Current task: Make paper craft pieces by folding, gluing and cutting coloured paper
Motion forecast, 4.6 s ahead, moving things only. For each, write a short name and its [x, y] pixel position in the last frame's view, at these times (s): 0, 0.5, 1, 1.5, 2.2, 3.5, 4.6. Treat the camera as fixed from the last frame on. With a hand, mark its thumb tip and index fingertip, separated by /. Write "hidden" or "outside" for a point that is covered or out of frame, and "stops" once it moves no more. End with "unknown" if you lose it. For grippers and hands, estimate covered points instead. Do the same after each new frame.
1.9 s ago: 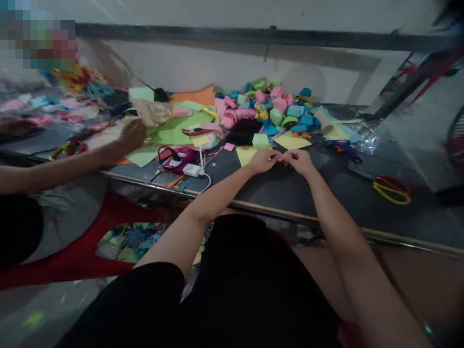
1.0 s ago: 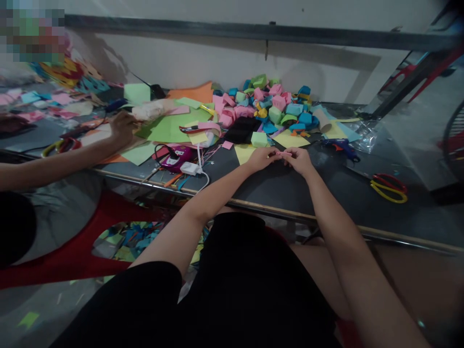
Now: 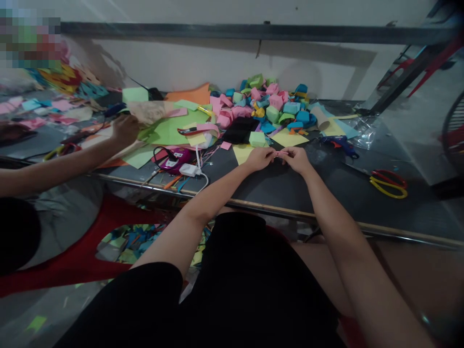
left hand: [276, 153]/[272, 160] [276, 153]/[275, 159] [278, 154]/[275, 157] [277, 154]/[276, 160] [276, 154]/[276, 160] [277, 150]/[280, 148] [272, 147]/[273, 147]

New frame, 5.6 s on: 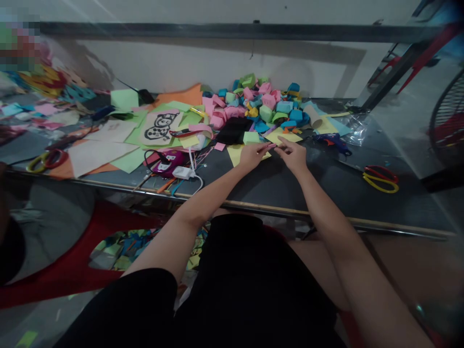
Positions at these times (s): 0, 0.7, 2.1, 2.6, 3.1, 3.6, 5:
left hand: [269, 148]/[272, 145] [271, 149]/[273, 144] [267, 147]/[269, 150] [267, 151]/[267, 154] [269, 148]/[266, 155] [267, 145]/[270, 149] [272, 149]/[272, 149]
right hand: [274, 148]/[274, 138] [273, 149]/[272, 145] [269, 153]/[270, 156] [267, 156]/[268, 158] [271, 151]/[270, 152] [269, 152]/[264, 152] [270, 147]/[273, 151]

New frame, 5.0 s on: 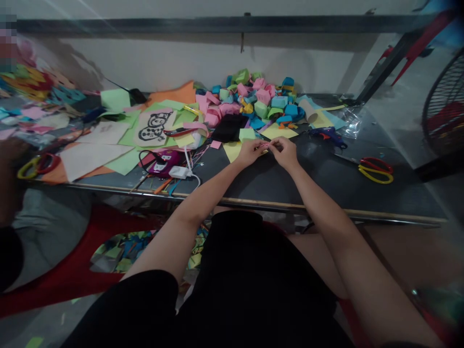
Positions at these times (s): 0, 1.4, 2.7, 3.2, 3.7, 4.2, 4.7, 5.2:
left hand: [269, 146]/[269, 146] [267, 143]/[264, 144] [267, 148]/[266, 152] [266, 148]/[266, 151] [266, 146]/[266, 149] [264, 151]/[263, 157] [264, 152]/[264, 155] [266, 147]/[266, 148]

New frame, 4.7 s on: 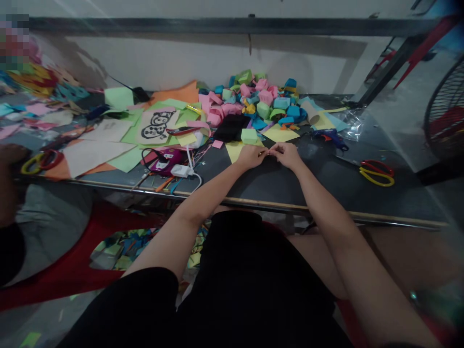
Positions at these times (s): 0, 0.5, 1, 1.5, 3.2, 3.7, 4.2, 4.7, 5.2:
blue hot glue gun: [332, 136] [332, 136] [332, 136] [332, 136] [327, 133] [327, 128] [332, 119] [320, 124] [316, 127]
left hand: [266, 152]/[266, 155] [267, 147]/[268, 148] [269, 151]/[268, 141] [269, 148]/[269, 145] [269, 146]/[266, 147] stops
right hand: [267, 150]/[269, 152] [268, 149]/[271, 147] [269, 150]/[272, 144] [271, 148]/[274, 144] [322, 141]/[335, 138] [323, 137]/[334, 134] [323, 130]/[330, 128] [311, 132]/[315, 133] [311, 135]/[319, 127]

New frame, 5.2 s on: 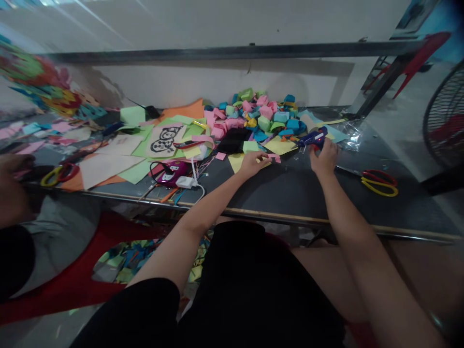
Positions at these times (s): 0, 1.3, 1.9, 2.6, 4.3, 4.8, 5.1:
small folded pink paper strip: [274, 158] [275, 158] [276, 161] [276, 166] [276, 173] stops
blue hot glue gun: [315, 138] [298, 143] [307, 140] [312, 141] [320, 139] stops
right hand: [310, 146]/[319, 138] [300, 151]/[300, 141] [303, 150]/[310, 140] [306, 150]/[313, 142] [314, 148]/[318, 145] stops

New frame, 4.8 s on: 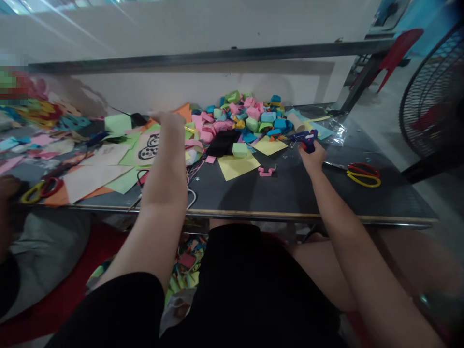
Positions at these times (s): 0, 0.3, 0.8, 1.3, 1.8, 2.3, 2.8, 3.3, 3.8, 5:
blue hot glue gun: [306, 137] [304, 136] [296, 142] [294, 141] [294, 141] [293, 141] [293, 142] [302, 139] [304, 143] [300, 141]

